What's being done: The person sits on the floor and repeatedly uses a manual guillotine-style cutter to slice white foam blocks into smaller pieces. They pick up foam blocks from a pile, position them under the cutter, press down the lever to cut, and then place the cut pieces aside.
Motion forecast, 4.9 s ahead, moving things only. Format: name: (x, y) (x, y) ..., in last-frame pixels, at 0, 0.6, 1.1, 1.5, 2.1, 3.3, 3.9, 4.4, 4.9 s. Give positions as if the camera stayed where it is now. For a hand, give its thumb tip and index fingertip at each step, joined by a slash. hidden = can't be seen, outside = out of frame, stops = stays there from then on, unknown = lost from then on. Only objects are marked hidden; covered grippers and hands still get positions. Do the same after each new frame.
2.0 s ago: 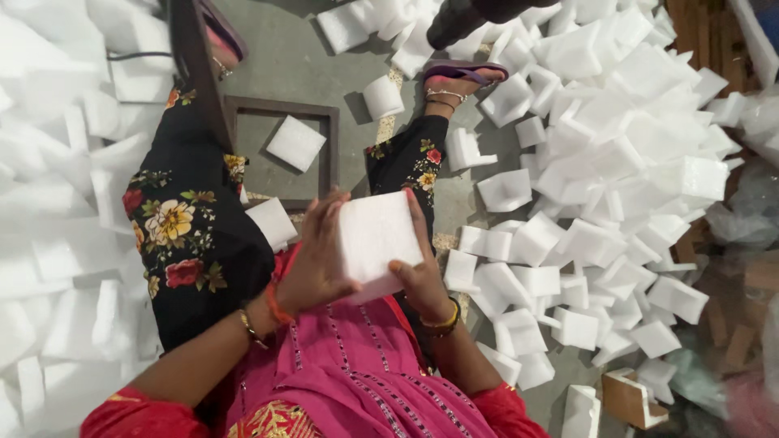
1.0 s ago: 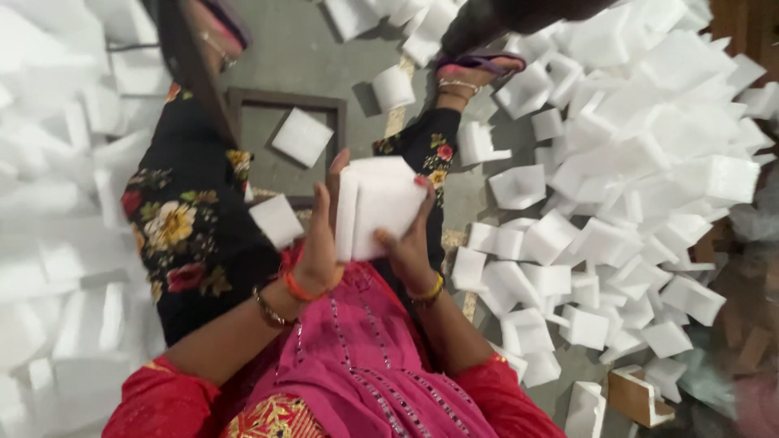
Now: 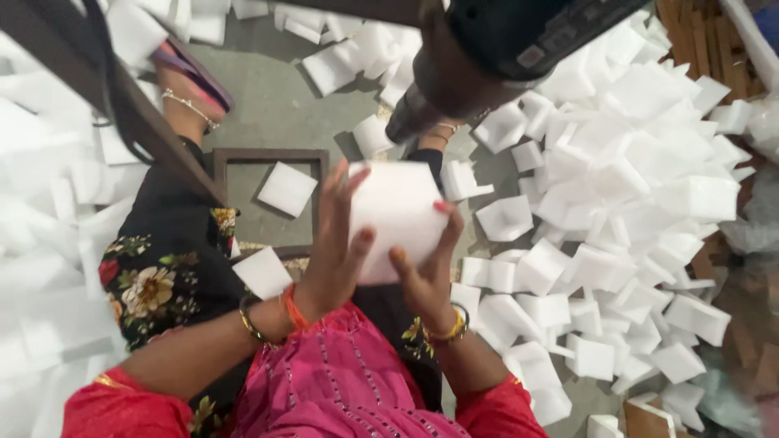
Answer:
white foam corner piece: (394, 219) (340, 298) (331, 288) (327, 297) (326, 295) (370, 235) (317, 369) (293, 347) (497, 167)
left hand: (366, 222)/(361, 166) (339, 354)/(310, 297) (333, 342)/(320, 306) (332, 341)/(323, 318) (331, 330)/(308, 252) (343, 185)/(351, 165) (302, 400)/(313, 385) (269, 337)/(284, 328) (128, 212)/(143, 215)
right hand: (394, 245)/(440, 199) (354, 347)/(357, 340) (373, 314)/(371, 288) (336, 296)/(355, 257) (341, 300)/(345, 279) (378, 232)/(402, 196) outside/(317, 416) (287, 376)/(291, 348) (501, 200)/(490, 191)

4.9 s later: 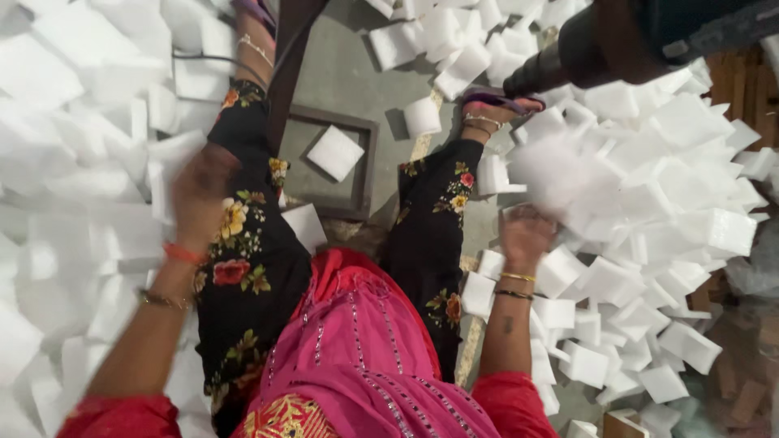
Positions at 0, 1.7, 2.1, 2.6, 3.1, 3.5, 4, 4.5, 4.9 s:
L-shaped white foam piece: hidden (289, 214) (342, 234) (337, 218) (382, 234) (382, 247) (373, 249) (426, 228) (456, 164)
flat white foam square: hidden (305, 321) (393, 281) (388, 268) (374, 252) stops
left hand: (223, 156)/(231, 161) (277, 251)/(282, 242) (326, 252)/(312, 239) (324, 239)/(328, 234) (363, 242)/(351, 220) (346, 220)/(347, 194) (352, 254)/(350, 207) (413, 281)/(416, 211) (437, 156)/(442, 144)
right hand: (550, 208)/(543, 198) (411, 219)/(385, 213) (387, 224)/(351, 231) (397, 236)/(389, 202) (411, 249)/(430, 211) (404, 269)/(420, 237) (396, 281)/(420, 250) (432, 239)/(439, 223) (508, 178)/(484, 160)

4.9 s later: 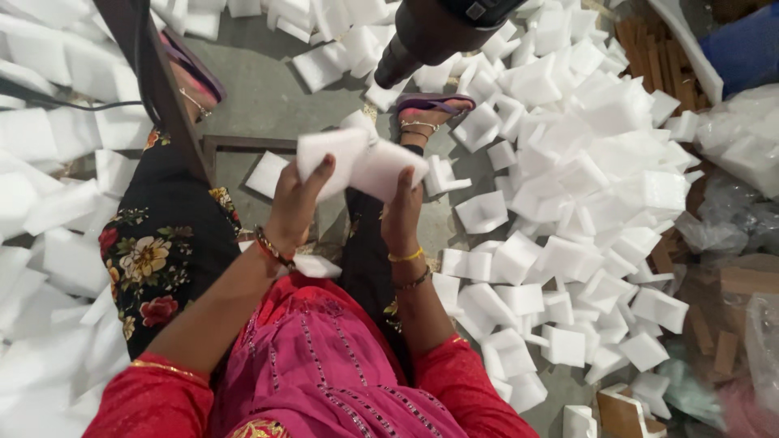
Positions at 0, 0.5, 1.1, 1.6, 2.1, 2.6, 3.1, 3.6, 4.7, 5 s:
L-shaped white foam piece: (359, 164) (375, 110) (331, 251) (348, 234) (357, 233) (281, 261) (303, 262) (320, 247) (382, 207) (353, 250)
flat white foam square: hidden hidden hidden hidden (314, 198) (243, 260) (262, 262) (280, 246) (343, 199) (313, 237)
left hand: (329, 159)/(339, 148) (339, 93)/(356, 84) (307, 276)/(318, 233) (299, 249)/(301, 219) (306, 215)/(294, 206) (220, 243)/(271, 238) (259, 258)/(258, 227) (265, 245)/(283, 208) (340, 210)/(349, 155) (326, 274)/(316, 209)
right hand: (413, 170)/(393, 157) (424, 108)/(418, 90) (350, 260)/(353, 228) (368, 242)/(364, 210) (366, 244)/(371, 231) (285, 300)/(294, 276) (293, 296)/(342, 231) (317, 276)/(360, 219) (376, 228)/(425, 179) (348, 277)/(393, 220)

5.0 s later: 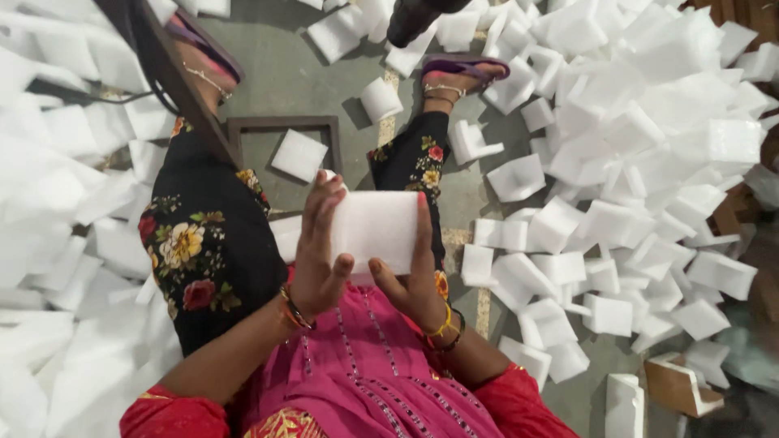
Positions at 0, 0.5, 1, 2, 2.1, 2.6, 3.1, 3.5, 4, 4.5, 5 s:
L-shaped white foam piece: (379, 231) (334, 255) (336, 251) (404, 83) (414, 83) (363, 221) (333, 272) (358, 238) hidden hidden hidden
flat white foam square: (286, 236) (286, 236) (286, 236) (286, 236) (286, 236) (286, 236) (286, 236) (286, 236) (286, 236) (242, 217) (268, 241)
flat white foam square: (335, 219) (287, 253) (293, 249) (378, 46) (385, 47) (323, 216) (296, 267) (333, 242) hidden hidden hidden
left hand: (350, 259)/(337, 189) (311, 272)/(280, 209) (305, 268)/(296, 225) (343, 26)/outside (348, 5)/outside (327, 243)/(314, 194) (315, 315)/(284, 272) (243, 239)/(239, 224) (257, 203)/(261, 204) (96, 216)/(74, 203) (96, 160)/(82, 158)
right hand: (374, 260)/(420, 197) (340, 302)/(384, 221) (337, 287)/(380, 224) (398, 87)/(413, 51) (403, 83)/(406, 53) (357, 253)/(413, 206) (337, 318)/(359, 302) (381, 261)/(391, 242) (331, 215)/(334, 200) (325, 208)/(333, 197) (366, 228)/(363, 223)

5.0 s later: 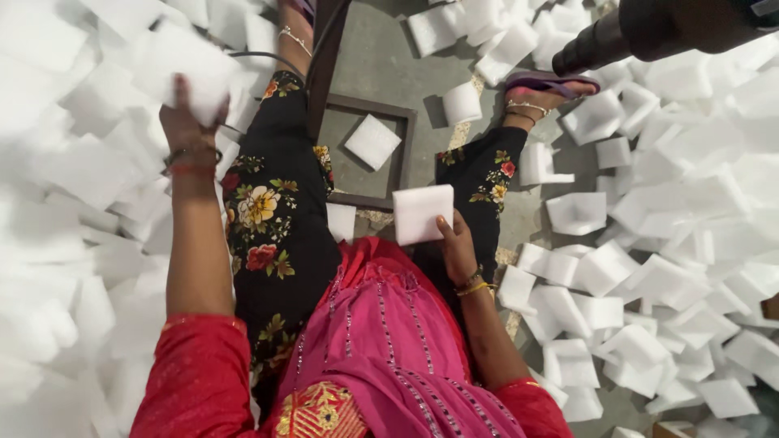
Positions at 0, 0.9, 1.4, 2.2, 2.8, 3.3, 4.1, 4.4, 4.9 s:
flat white foam square: (424, 214) (427, 211) (395, 199) (390, 227) (377, 239) (421, 245) (680, 41) outside (548, 275)
L-shaped white foam piece: (189, 69) (200, 105) (409, 250) (413, 215) (415, 223) (426, 248) (545, 112) (571, 143) (481, 243)
left hand: (201, 89)/(185, 84) (193, 136)/(185, 130) (377, 240)/(375, 212) (367, 231)/(352, 186) (357, 221)/(374, 202) (391, 250)/(387, 199) (504, 29)/(543, 8) (523, 105)/(537, 62) (443, 249)/(451, 191)
right hand: (439, 217)/(435, 210) (438, 214)/(433, 205) (427, 205)/(416, 194) (418, 246)/(451, 213) (401, 259)/(437, 207) (411, 285)/(474, 231) (589, 88)/(596, 50) (588, 158)/(614, 108) (462, 265)/(530, 219)

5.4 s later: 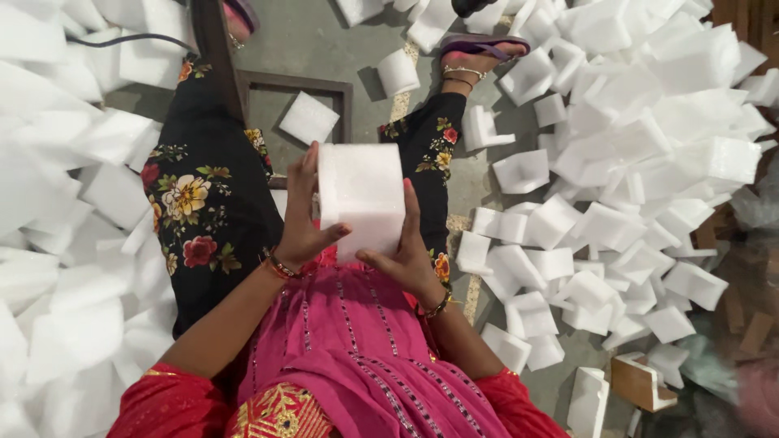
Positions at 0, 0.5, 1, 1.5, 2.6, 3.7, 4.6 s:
flat white foam square: (326, 195) (331, 203) (413, 74) (441, 13) (331, 247) hidden hidden
L-shaped white foam piece: (364, 198) (371, 198) (456, 78) (483, 41) (377, 245) hidden hidden
left hand: (351, 227)/(319, 148) (350, 220)/(338, 163) (382, 39)/(434, 34) outside (316, 284)/(337, 230) (125, 119)/(136, 114) (137, 164)/(112, 154)
right hand: (359, 252)/(411, 179) (368, 237)/(410, 189) (453, 89)/(496, 57) (474, 41)/(506, 0) (361, 305)/(425, 263) (452, 164)/(444, 144) (346, 187)/(345, 174)

